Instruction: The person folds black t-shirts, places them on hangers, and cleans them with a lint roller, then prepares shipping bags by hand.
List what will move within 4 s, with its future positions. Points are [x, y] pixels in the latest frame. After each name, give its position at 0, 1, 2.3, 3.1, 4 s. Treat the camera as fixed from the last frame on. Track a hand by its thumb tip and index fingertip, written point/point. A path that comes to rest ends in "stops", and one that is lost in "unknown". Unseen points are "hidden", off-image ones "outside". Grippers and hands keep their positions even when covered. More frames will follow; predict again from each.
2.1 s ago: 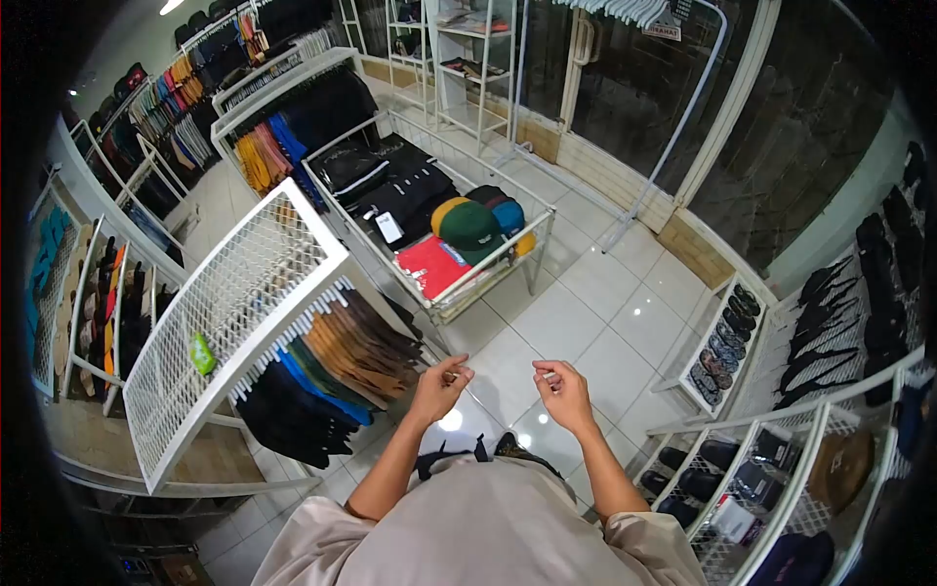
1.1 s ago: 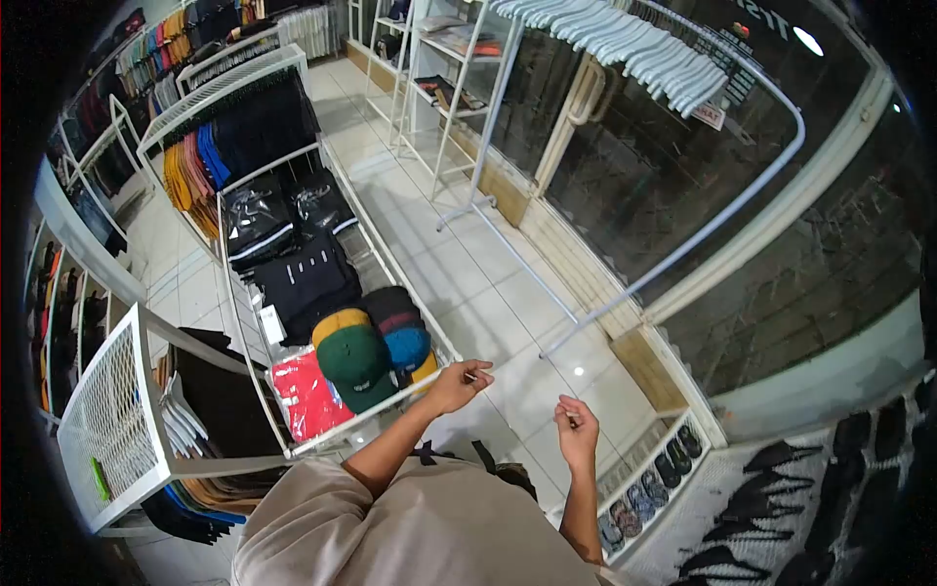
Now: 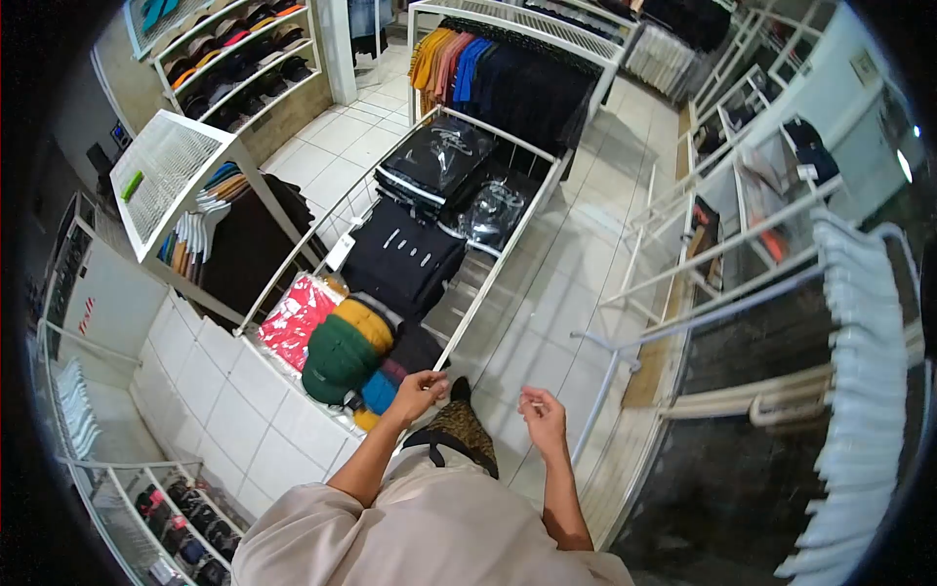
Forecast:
black plastic shipping bag with white logo: [496, 209] [496, 209] [492, 191] [439, 141] [366, 557]
left hand: [447, 384]/[446, 376] [492, 231]/[485, 233] [495, 220]/[475, 210] [447, 171]/[431, 168] outside
right hand: [523, 396]/[523, 388] [527, 196]/[523, 195] [505, 173]/[504, 171] [462, 123]/[452, 113] [357, 485]/[343, 481]

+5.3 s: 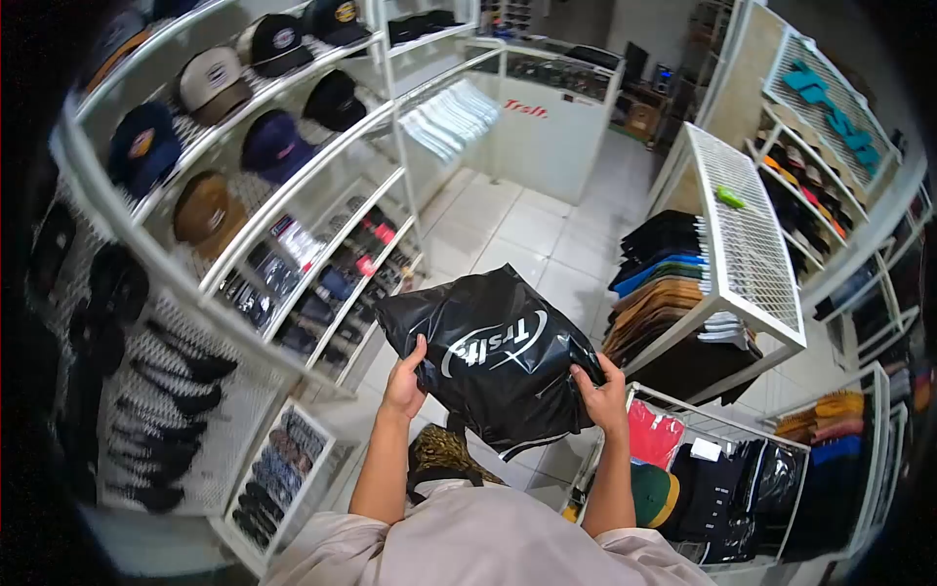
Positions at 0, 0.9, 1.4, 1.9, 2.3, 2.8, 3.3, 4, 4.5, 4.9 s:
black plastic shipping bag with white logo: [495, 359] [600, 182] [656, 135] [714, 143] [720, 166] [724, 171] [724, 171] [723, 172] [721, 189] [725, 191]
green lint roller: [731, 199] [731, 199] [731, 199] [731, 199] [731, 199] [736, 203] [755, 271] stops
left hand: [421, 336]/[440, 327] [563, 144]/[570, 144] [630, 96]/[634, 96] [693, 105]/[698, 106] [698, 134]/[689, 136] [713, 178]/[717, 181] [726, 225]/[732, 229] [716, 149]/[719, 150] [704, 135]/[704, 135] [706, 138]/[706, 139]
right hand: [573, 368]/[576, 358] [647, 199]/[653, 197] [693, 146]/[699, 148] [740, 138]/[750, 143] [740, 165]/[751, 166] [724, 203]/[740, 205] [744, 267]/[760, 274] [709, 165]/[715, 169] [718, 176]/[717, 180] [733, 187]/[732, 195]

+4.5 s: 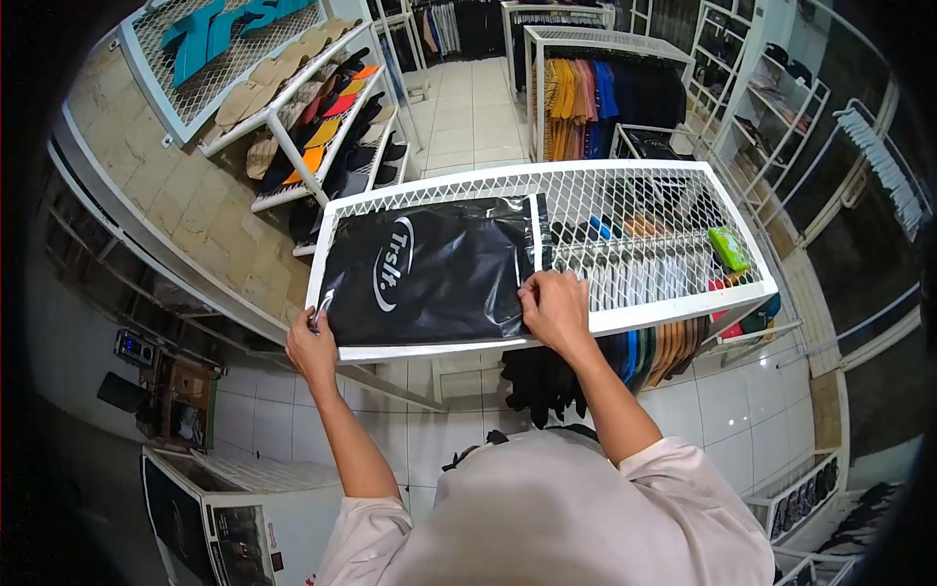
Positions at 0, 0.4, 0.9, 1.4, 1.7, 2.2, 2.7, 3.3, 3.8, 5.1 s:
black plastic shipping bag with white logo: [432, 272] [452, 265] [454, 267] [457, 265] [458, 266] [419, 285] [367, 322] [412, 345] [387, 396] [252, 545]
black t-shirt with colorful stripe print: hidden hidden hidden [587, 249] [606, 229] [577, 229] stops
left hand: [323, 312]/[311, 310] [345, 310]/[336, 309] [347, 298]/[341, 295] [334, 297]/[334, 298] [335, 294]/[334, 291] [308, 329]/[299, 322] [323, 407]/[306, 401] [320, 391]/[285, 379] [315, 490]/[330, 465] outside
right hand: [524, 292]/[531, 294] [566, 260]/[561, 261] [519, 278]/[540, 264] [583, 239]/[600, 228] [648, 236]/[669, 216] [482, 356]/[494, 328] [403, 311]/[420, 314] [407, 297]/[380, 246] [425, 349]/[413, 328] [199, 521]/[205, 519]

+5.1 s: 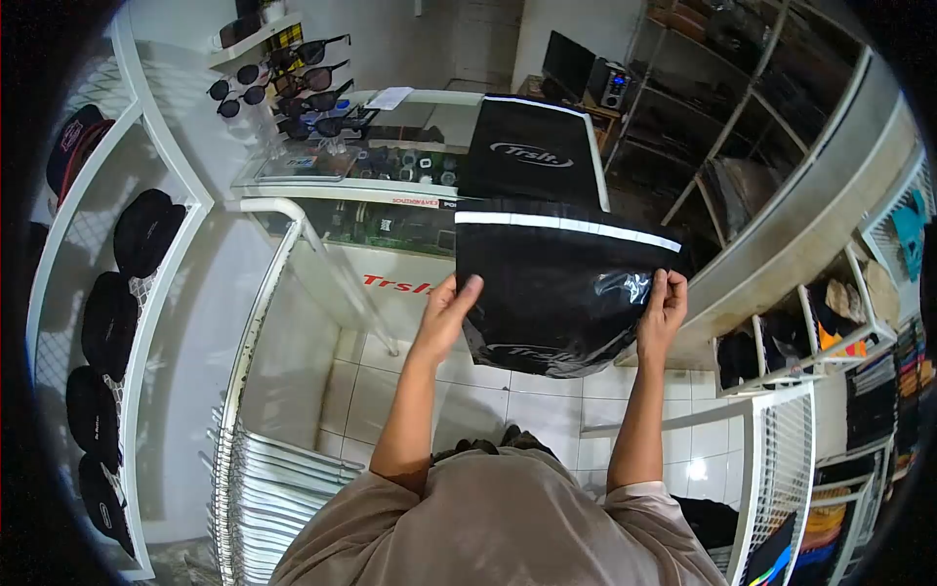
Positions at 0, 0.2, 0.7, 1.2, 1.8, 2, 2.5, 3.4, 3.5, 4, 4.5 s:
black plastic shipping bag with white logo: [559, 286] [553, 264] [569, 198] [545, 154] [528, 176] [526, 174] [532, 143] stops
left hand: [476, 279]/[487, 273] [487, 264]/[489, 257] [517, 191]/[510, 177] [501, 85]/[497, 84] [490, 119]/[478, 117] [488, 117]/[474, 114] [514, 166]/[518, 150] [482, 205]/[478, 171] [476, 207]/[474, 176] [473, 202]/[471, 184] [471, 202]/[470, 185]
right hand: [660, 272]/[656, 278] [643, 243]/[639, 252] [648, 168]/[645, 177] [611, 85]/[615, 96] [581, 116]/[591, 126] [579, 116]/[589, 125] [526, 160]/[539, 147] [572, 219]/[584, 199] [576, 224]/[585, 206] [584, 225]/[594, 212] [586, 225]/[594, 215]

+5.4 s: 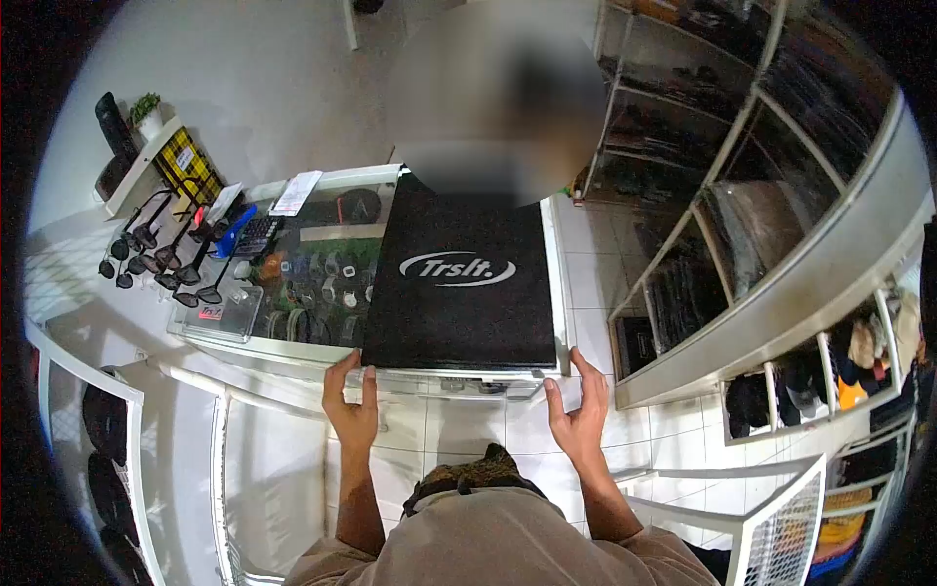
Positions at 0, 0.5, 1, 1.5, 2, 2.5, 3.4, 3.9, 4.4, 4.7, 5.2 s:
left hand: [368, 372]/[357, 354] [477, 507]/[474, 486] outside/[626, 579] outside outside outside outside unknown
right hand: [551, 383]/[575, 352] [589, 556]/[604, 545] outside unknown

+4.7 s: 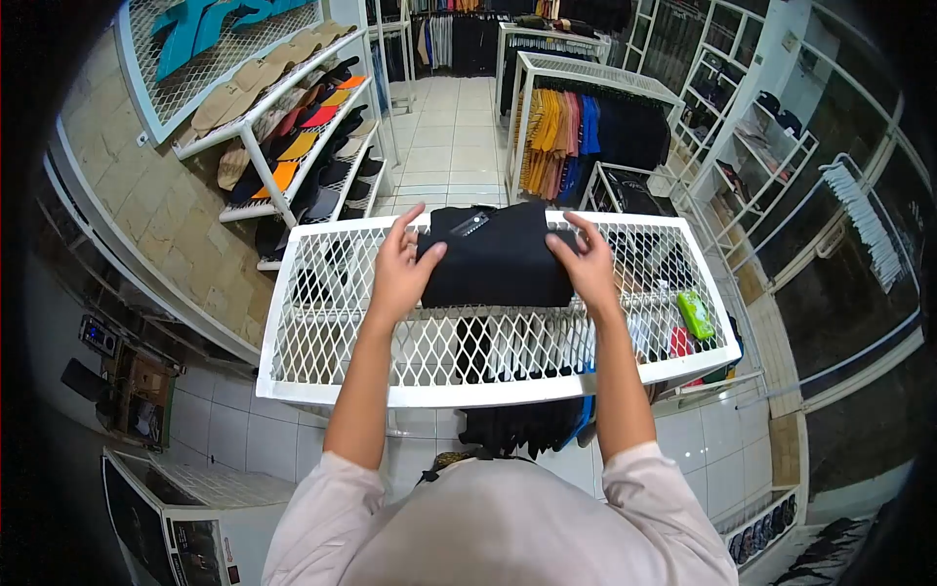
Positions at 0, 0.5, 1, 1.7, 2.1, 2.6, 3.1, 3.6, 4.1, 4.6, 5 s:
black t-shirt with colorful stripe print: [495, 261] [494, 254] [491, 319] [492, 312] [494, 318] [497, 330] [478, 301] [482, 301] [486, 293] [493, 306] [490, 315]
left hand: [449, 247]/[419, 205] [435, 273]/[424, 277] [441, 317]/[408, 287] [436, 391]/[420, 336] [547, 265]/[529, 258] [534, 229]/[526, 228] [445, 229]/[452, 229] [430, 241]/[416, 236] [390, 206]/[384, 207] [410, 406]/[391, 422] [405, 410]/[397, 422]
right hand: [549, 240]/[563, 217] [559, 262]/[566, 271] [553, 314]/[577, 297] [554, 385]/[578, 349] [549, 410]/[577, 402] [544, 402]/[559, 396] [518, 240]/[527, 232] [528, 219]/[536, 226] [612, 172]/[620, 175] [561, 356]/[572, 365] [575, 331]/[561, 326]

